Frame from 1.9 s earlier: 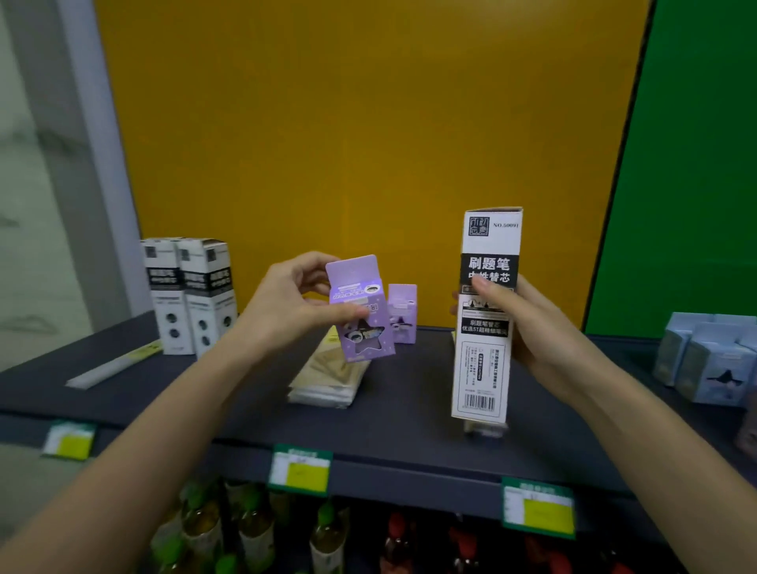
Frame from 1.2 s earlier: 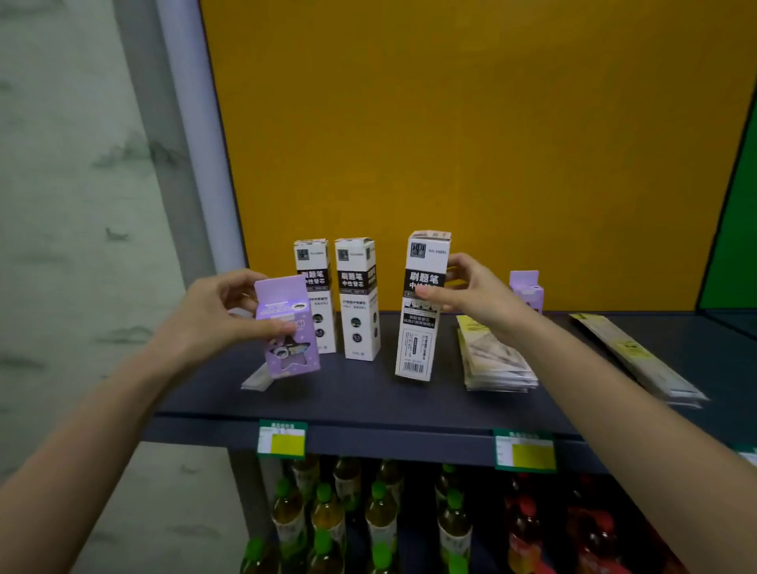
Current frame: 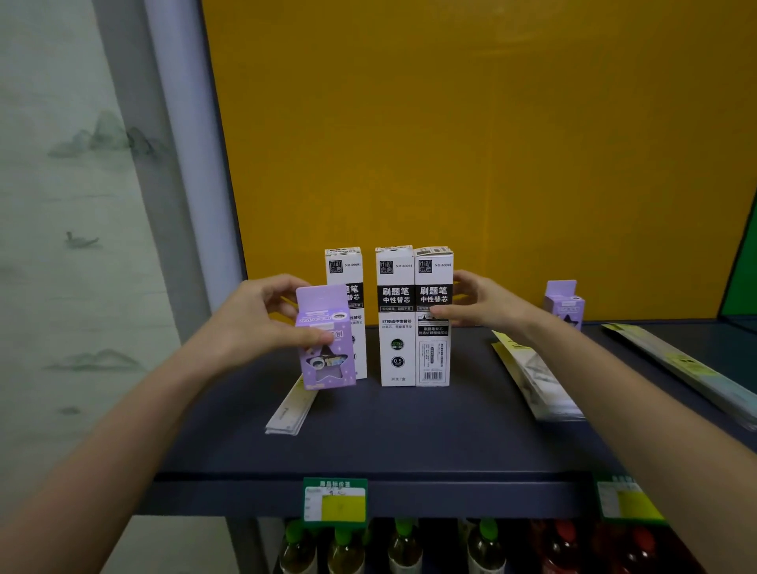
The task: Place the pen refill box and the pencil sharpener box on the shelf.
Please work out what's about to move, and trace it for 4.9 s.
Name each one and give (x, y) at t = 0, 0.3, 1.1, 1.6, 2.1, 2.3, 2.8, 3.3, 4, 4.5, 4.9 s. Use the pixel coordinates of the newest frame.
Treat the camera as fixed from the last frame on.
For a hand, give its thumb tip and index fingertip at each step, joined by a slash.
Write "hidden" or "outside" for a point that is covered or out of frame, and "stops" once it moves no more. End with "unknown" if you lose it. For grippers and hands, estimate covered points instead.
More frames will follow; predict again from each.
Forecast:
purple pencil sharpener box: (325, 338) (308, 344) (175, 372) (160, 374) (168, 373) (174, 371) (383, 382) (672, 389) (654, 321) (647, 323) (632, 324)
packaged rulers with yellow labels: (292, 408) (292, 408) (304, 378) (292, 381) (285, 364) (277, 358) (571, 390) outside (700, 354) (696, 366) (700, 366)
left hand: (329, 331)/(327, 293) (312, 340)/(305, 299) (178, 370)/(173, 332) (162, 370)/(159, 334) (169, 371)/(166, 334) (181, 374)/(172, 329) (388, 395)/(376, 321) (671, 389)/(668, 339) (659, 320)/(649, 287) (657, 323)/(634, 290) (640, 325)/(616, 293)
right hand: (429, 311)/(429, 276) (457, 305)/(478, 270) (269, 386)/(318, 375) (277, 393)/(318, 380) (286, 385)/(302, 385) (280, 385)/(289, 383) (614, 431)/(582, 428) outside (729, 357)/(723, 365) (725, 359)/(726, 355) (581, 312)/(577, 267)

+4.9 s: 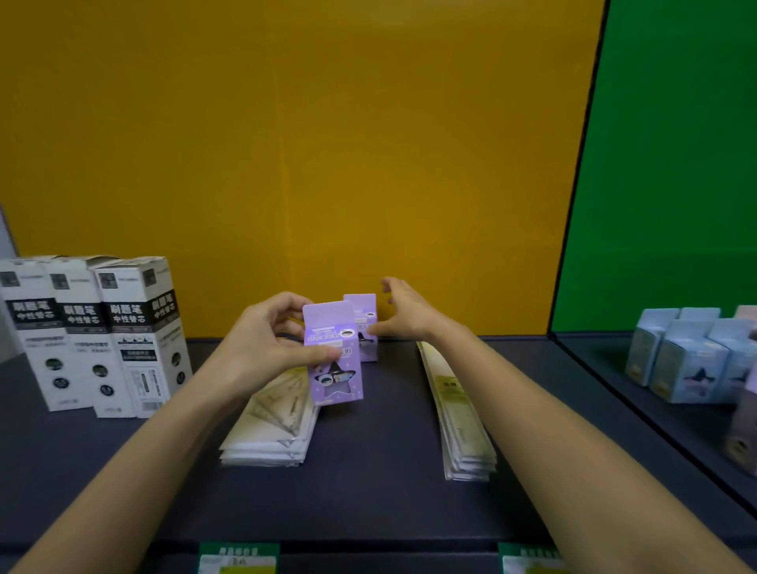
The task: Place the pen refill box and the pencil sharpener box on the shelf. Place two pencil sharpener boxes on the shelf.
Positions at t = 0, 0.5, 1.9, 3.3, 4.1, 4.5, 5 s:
purple pencil sharpener box: (335, 354) (360, 330) (754, 310) (754, 350) (747, 350) (754, 350) (754, 350)
purple pencil sharpener box: (363, 327) (394, 294) outside outside (754, 347) (748, 346) (748, 346)
left hand: (340, 355)/(326, 317) (369, 332)/(351, 295) (752, 309)/(712, 270) (731, 367)/(722, 345) (730, 356)/(706, 349) outside outside
right hand: (364, 331)/(381, 279) (388, 298)/(401, 271) outside outside outside outside outside

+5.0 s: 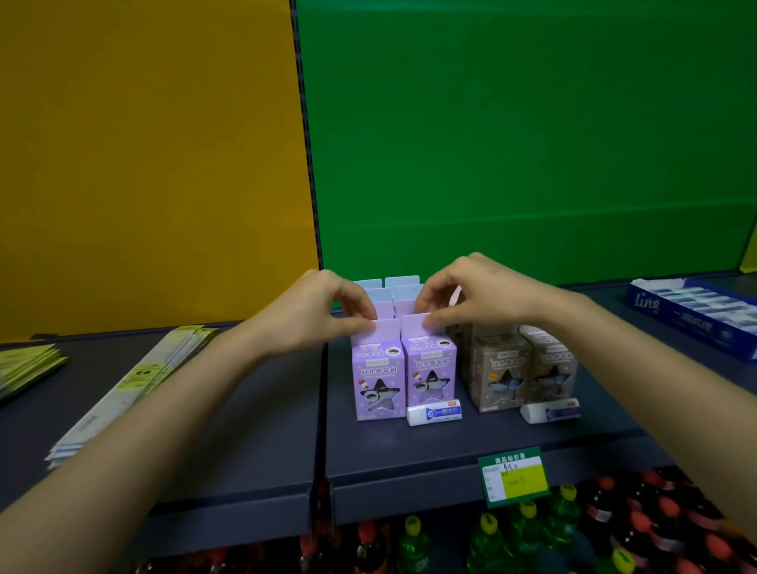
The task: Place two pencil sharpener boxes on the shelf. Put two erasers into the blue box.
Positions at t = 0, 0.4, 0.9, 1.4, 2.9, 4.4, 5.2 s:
white eraser in blue sleeve: (434, 413) (434, 413) (440, 411) (441, 417) outside outside outside
white eraser in blue sleeve: (551, 411) (551, 411) (555, 411) (557, 419) outside outside outside
left hand: (376, 324)/(374, 322) (435, 372)/(427, 365) (436, 437)/(428, 423) (447, 427)/(436, 416) outside outside/(755, 325) outside
right hand: (424, 324)/(417, 314) (555, 329)/(545, 326) (575, 417)/(544, 398) (566, 427)/(540, 404) outside outside outside

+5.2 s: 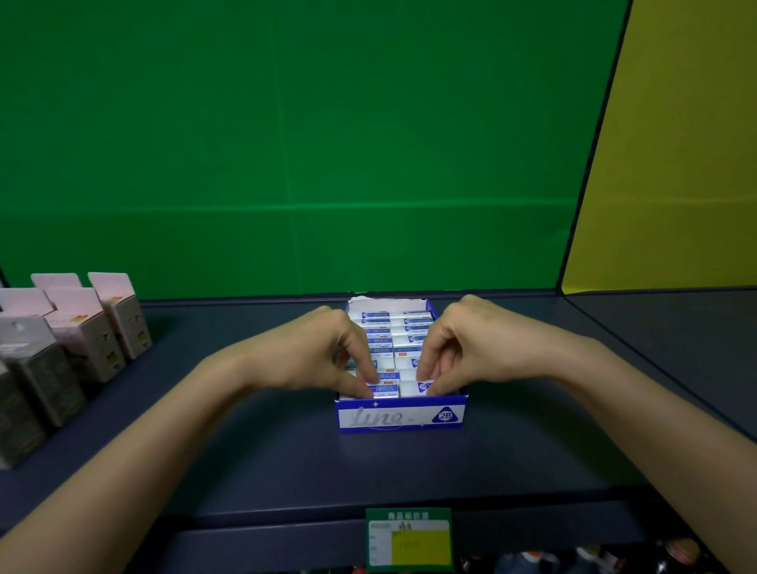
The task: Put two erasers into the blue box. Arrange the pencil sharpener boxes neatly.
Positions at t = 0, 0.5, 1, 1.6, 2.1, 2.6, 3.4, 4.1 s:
left hand: (378, 397)/(383, 384) (378, 378)/(379, 363) (364, 354)/(380, 349) (355, 333)/(370, 335) (188, 366)/(223, 384) outside outside outside
right hand: (427, 392)/(416, 382) (430, 373)/(419, 360) (438, 359)/(413, 338) (429, 350)/(434, 314) (400, 349)/(371, 361) (12, 474)/outside outside/(48, 337) outside/(54, 347)

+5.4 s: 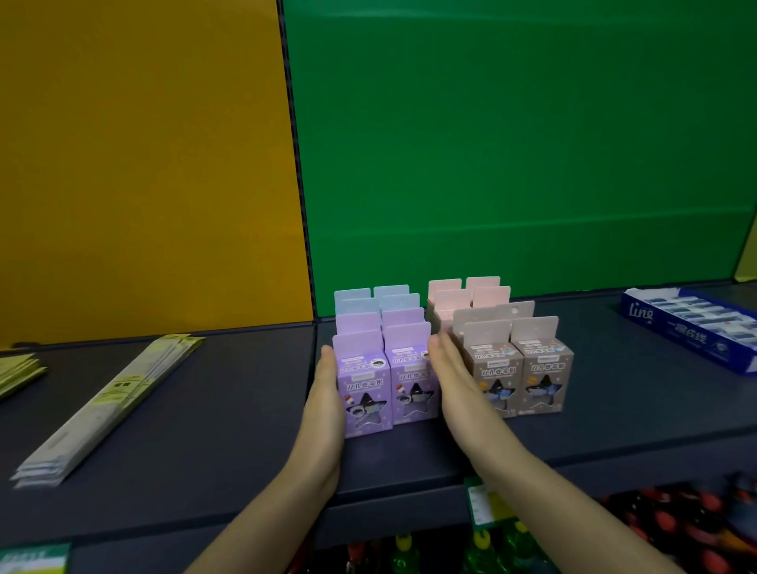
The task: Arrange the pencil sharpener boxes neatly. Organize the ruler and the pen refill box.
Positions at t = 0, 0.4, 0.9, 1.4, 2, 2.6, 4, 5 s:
packaged rulers with yellow labels: (112, 399) (112, 399) (112, 399) (112, 399) (112, 399) (151, 399) (141, 395) (141, 395)
left hand: (340, 344)/(389, 354) (344, 342)/(386, 345) (318, 339)/(333, 329) (136, 422)/(157, 433) (9, 386)/(44, 370) (119, 355)/(142, 351) outside outside
right hand: (432, 333)/(436, 315) (432, 331)/(428, 320) (440, 339)/(445, 308) (272, 410)/(258, 366) (107, 388)/(139, 361) (133, 353)/(147, 352) outside outside

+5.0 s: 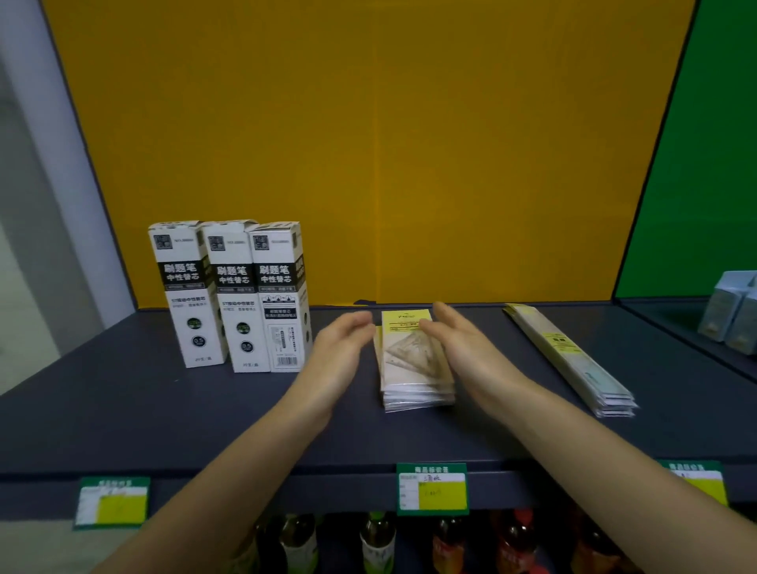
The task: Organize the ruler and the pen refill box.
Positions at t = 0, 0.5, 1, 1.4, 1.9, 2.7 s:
white pen refill box: (189, 295) (189, 295) (207, 295) (215, 298) stops
left hand: (374, 319)/(384, 309) (185, 334)/(136, 277) (219, 341)/(213, 295) (234, 345)/(226, 302) (235, 346)/(230, 301) (225, 344)/(219, 302)
right hand: (415, 316)/(426, 296) (284, 330)/(324, 281) (274, 330)/(293, 294) (283, 333)/(284, 296) (240, 308)/(292, 263) (282, 314)/(286, 283)

